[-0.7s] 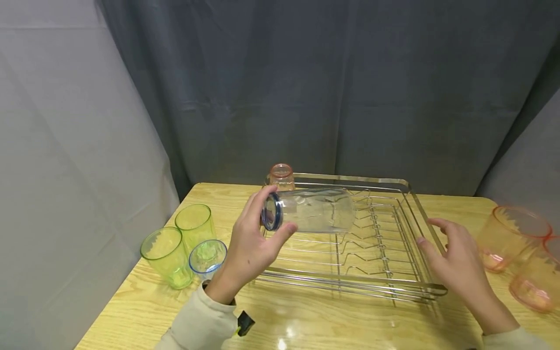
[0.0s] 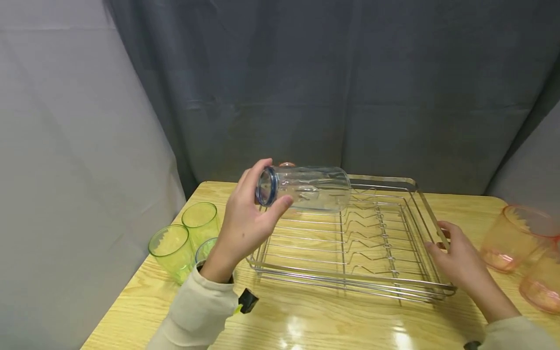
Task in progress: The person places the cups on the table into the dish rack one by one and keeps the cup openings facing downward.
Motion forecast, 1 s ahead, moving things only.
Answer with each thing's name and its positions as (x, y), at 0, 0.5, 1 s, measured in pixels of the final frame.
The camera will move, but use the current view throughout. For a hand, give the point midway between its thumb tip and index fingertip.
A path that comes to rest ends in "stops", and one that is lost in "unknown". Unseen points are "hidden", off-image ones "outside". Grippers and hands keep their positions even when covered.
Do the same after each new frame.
left hand: (293, 178) (304, 166) unknown

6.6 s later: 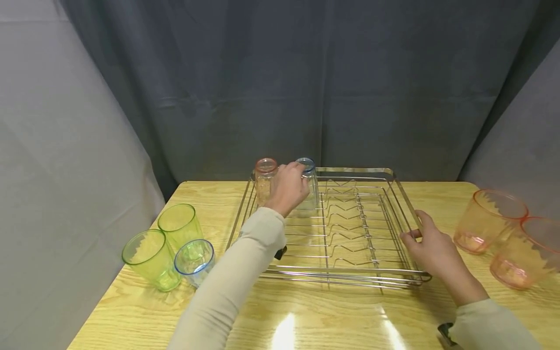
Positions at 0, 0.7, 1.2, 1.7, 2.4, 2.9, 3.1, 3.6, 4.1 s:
left hand: (311, 173) (299, 173) (277, 187) (258, 211) (252, 218) (248, 214) stops

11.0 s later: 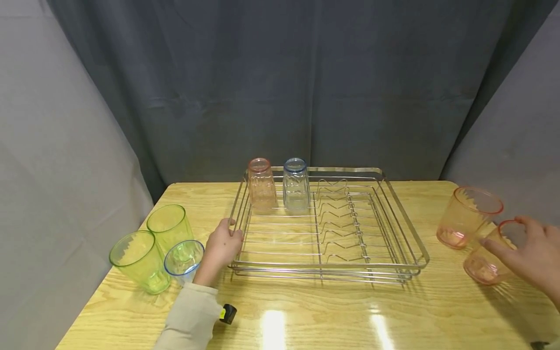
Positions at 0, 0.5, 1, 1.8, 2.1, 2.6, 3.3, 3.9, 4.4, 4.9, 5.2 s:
tall clear orange cup: (499, 253) (496, 253) (484, 245) (480, 241) (479, 236) (475, 231) (468, 223) (461, 218) (449, 223) (437, 225) (430, 222)
right hand: (508, 224) (508, 223) (495, 219) (494, 217) (494, 213) (494, 209) (487, 201) (481, 198) (472, 201) (460, 203) (452, 201)

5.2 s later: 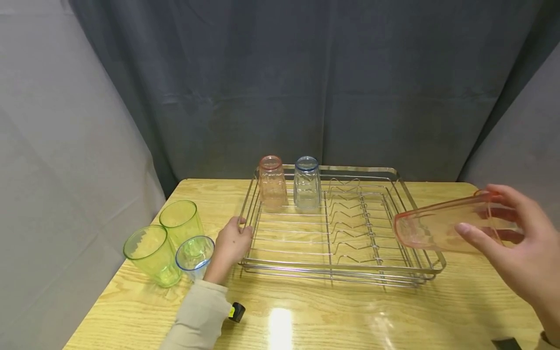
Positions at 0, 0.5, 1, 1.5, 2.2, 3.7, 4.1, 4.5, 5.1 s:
tall clear orange cup: (449, 226) (443, 226) (433, 231) (412, 243) (386, 249) (371, 253) (363, 251) (359, 253) (352, 257)
left hand: (257, 220) (253, 212) (276, 212) (306, 227) (330, 243) (334, 258) (329, 256) (329, 257) (329, 261)
right hand: (473, 204) (469, 205) (466, 210) (447, 223) (419, 226) (401, 230) (394, 228) (388, 230) (379, 237)

